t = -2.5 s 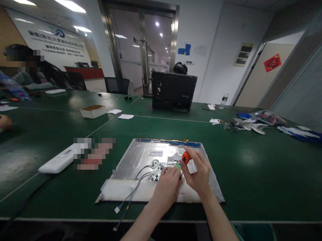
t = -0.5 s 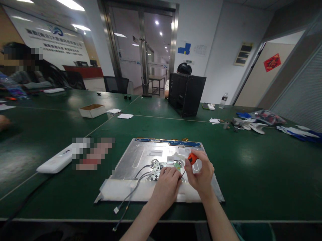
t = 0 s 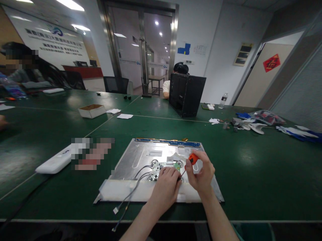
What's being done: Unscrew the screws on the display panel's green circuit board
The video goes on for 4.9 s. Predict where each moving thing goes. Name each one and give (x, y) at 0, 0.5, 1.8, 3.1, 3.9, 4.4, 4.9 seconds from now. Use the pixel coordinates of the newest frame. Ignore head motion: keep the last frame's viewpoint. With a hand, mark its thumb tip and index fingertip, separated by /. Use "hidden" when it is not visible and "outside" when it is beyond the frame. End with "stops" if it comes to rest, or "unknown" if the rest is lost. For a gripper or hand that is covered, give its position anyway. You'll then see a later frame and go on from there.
orange-handled screwdriver: (191, 162) (194, 162) (192, 162) (201, 177) (217, 171) (225, 166) (234, 164)
silver display panel: (161, 170) (161, 170) (161, 170) (164, 171) (183, 171) (206, 172) (216, 171)
green circuit board: (166, 170) (166, 170) (166, 170) (166, 173) (187, 173) (210, 174) (220, 172)
left hand: (177, 182)/(181, 181) (179, 185)/(183, 177) (177, 178)/(182, 179) (123, 179)/(122, 172) (146, 184)/(148, 173) (175, 189)/(175, 174) (188, 187)/(185, 172)
right hand: (188, 161)/(192, 152) (191, 161)/(193, 151) (188, 161)/(190, 152) (199, 176)/(197, 174) (213, 171)/(214, 174) (218, 164)/(221, 165) (233, 165)/(232, 164)

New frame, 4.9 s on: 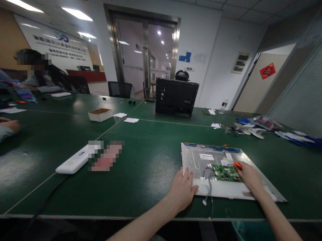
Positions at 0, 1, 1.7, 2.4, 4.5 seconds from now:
orange-handled screwdriver: (238, 167) (235, 158) (253, 170) (240, 167) (252, 168)
silver display panel: (223, 171) (240, 168) (247, 166) (250, 168) (272, 164)
green circuit board: (226, 173) (243, 171) (248, 168) (255, 169) (282, 170)
left hand: (197, 187)/(193, 173) (224, 182)/(214, 168) (225, 181)/(221, 169) (221, 179)/(225, 177) (204, 217)/(205, 215)
right hand: (238, 167)/(236, 167) (231, 160)/(232, 162) (246, 173)/(245, 171) (235, 167)/(235, 168) (251, 169)/(254, 173)

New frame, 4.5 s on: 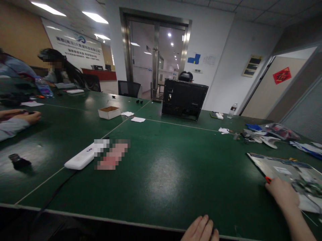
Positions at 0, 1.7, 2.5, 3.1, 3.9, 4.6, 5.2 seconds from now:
orange-handled screwdriver: (269, 181) (216, 213) (215, 202) (199, 160) (196, 167) (195, 170) (194, 169)
silver display panel: (294, 179) (182, 188) (174, 176) stops
green circuit board: (307, 187) (186, 189) (175, 177) stops
left hand: (216, 232)/(216, 230) (159, 180)/(159, 167) (156, 162)/(152, 158) (162, 160)/(161, 162) (155, 164)/(154, 164) (145, 177)/(147, 176) (159, 164)/(160, 166)
right hand: (268, 182)/(270, 187) (206, 219)/(201, 196) (209, 217)/(204, 188) (194, 167)/(196, 164) (193, 173)/(192, 173) (191, 175)/(193, 176) (191, 175)/(193, 176)

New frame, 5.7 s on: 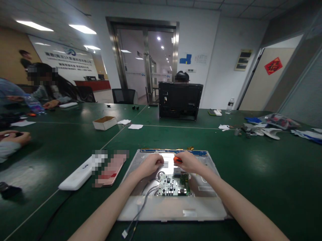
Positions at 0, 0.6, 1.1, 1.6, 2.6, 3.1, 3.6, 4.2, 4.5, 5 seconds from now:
orange-handled screwdriver: (178, 160) (174, 160) (193, 176) (187, 186) (194, 171) (196, 171) (193, 182) (202, 167) (211, 167) (201, 170)
green circuit board: (174, 185) (174, 185) (174, 185) (175, 186) (174, 176) (174, 186) stops
left hand: (159, 165)/(163, 166) (160, 166)/(162, 167) (159, 165)/(159, 165) (158, 174)/(160, 172) (159, 176)/(163, 176) (161, 179)/(162, 177) (156, 196)/(164, 177) (158, 193)/(163, 177) (162, 169)/(160, 169) (162, 161)/(165, 158)
right hand: (175, 165)/(177, 166) (173, 164)/(172, 163) (193, 180)/(184, 170) (192, 188)/(181, 182) (190, 176)/(190, 179) (191, 177)/(189, 175) (188, 194)/(183, 176) (193, 172)/(190, 169) (205, 151)/(196, 161) (199, 155)/(194, 170)

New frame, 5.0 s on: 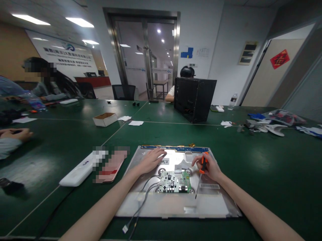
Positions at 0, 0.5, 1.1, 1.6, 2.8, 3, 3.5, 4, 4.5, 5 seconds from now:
orange-handled screwdriver: (202, 167) (206, 161) (199, 160) (191, 150) (193, 155) (193, 155) (185, 147) (187, 144) (183, 147) (171, 136)
silver display panel: (176, 180) (180, 175) (180, 177) stops
green circuit board: (177, 181) (182, 177) (183, 179) stops
left hand: (162, 158)/(166, 154) (169, 153)/(172, 152) (172, 158)/(173, 153) (167, 156)/(169, 156) (170, 170)/(169, 170) stops
right hand: (201, 152)/(196, 167) (204, 147)/(197, 161) (199, 147)/(193, 160) (193, 138)/(185, 150) (195, 142)/(188, 152) (194, 142)/(188, 152) (188, 132)/(185, 141) (182, 143)/(185, 143) (179, 147)/(187, 135) (169, 140)/(167, 130)

